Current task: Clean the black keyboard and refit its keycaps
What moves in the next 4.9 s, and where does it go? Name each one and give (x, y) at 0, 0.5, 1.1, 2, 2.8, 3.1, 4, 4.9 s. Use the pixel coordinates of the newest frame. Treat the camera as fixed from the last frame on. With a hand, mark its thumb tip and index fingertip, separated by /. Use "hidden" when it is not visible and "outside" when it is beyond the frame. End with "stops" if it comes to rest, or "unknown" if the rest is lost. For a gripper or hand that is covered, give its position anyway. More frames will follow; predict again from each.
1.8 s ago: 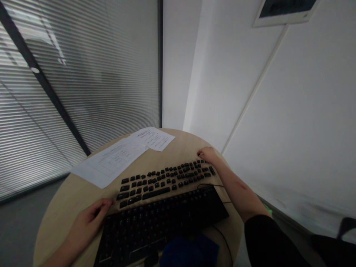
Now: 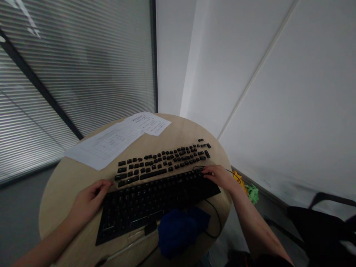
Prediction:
right hand: (205, 176)/(201, 175) (205, 176)/(201, 174) (205, 175)/(201, 175) (206, 173)/(203, 170) (205, 176)/(201, 174) (206, 174)/(202, 173) (205, 176)/(202, 174) (204, 139)/(200, 137)

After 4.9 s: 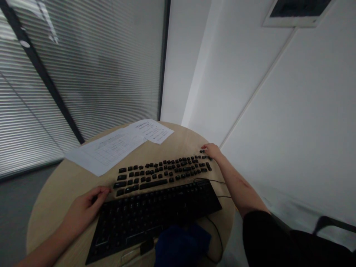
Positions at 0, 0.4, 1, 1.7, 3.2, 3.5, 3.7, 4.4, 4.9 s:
black keycap: (201, 151) (199, 151) (198, 164) (205, 184) (216, 183) (215, 186) (213, 185) (212, 187) (212, 189)
right hand: (206, 151)/(202, 148) (201, 152)/(199, 151) (202, 166)/(197, 165) (206, 185)/(199, 182) (215, 186)/(212, 180) (214, 188)/(212, 182) (213, 188)/(210, 177) (211, 189)/(208, 184) (211, 192)/(207, 188)

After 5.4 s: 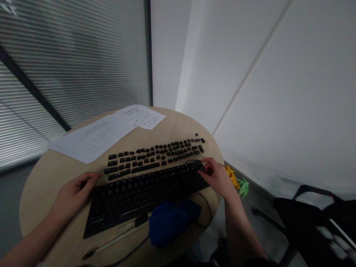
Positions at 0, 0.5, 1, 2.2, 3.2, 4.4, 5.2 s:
left hand: (97, 176)/(99, 178) (98, 177)/(100, 178) (98, 177)/(100, 177) (98, 177)/(100, 178) (97, 177)/(100, 178) (96, 176)/(99, 177) (194, 193)/(196, 178)
right hand: (201, 171)/(201, 163) (201, 172)/(204, 169) (203, 167)/(202, 164) (201, 169)/(199, 168) (209, 167)/(200, 167) (201, 168)/(198, 166) (199, 169)/(199, 167)

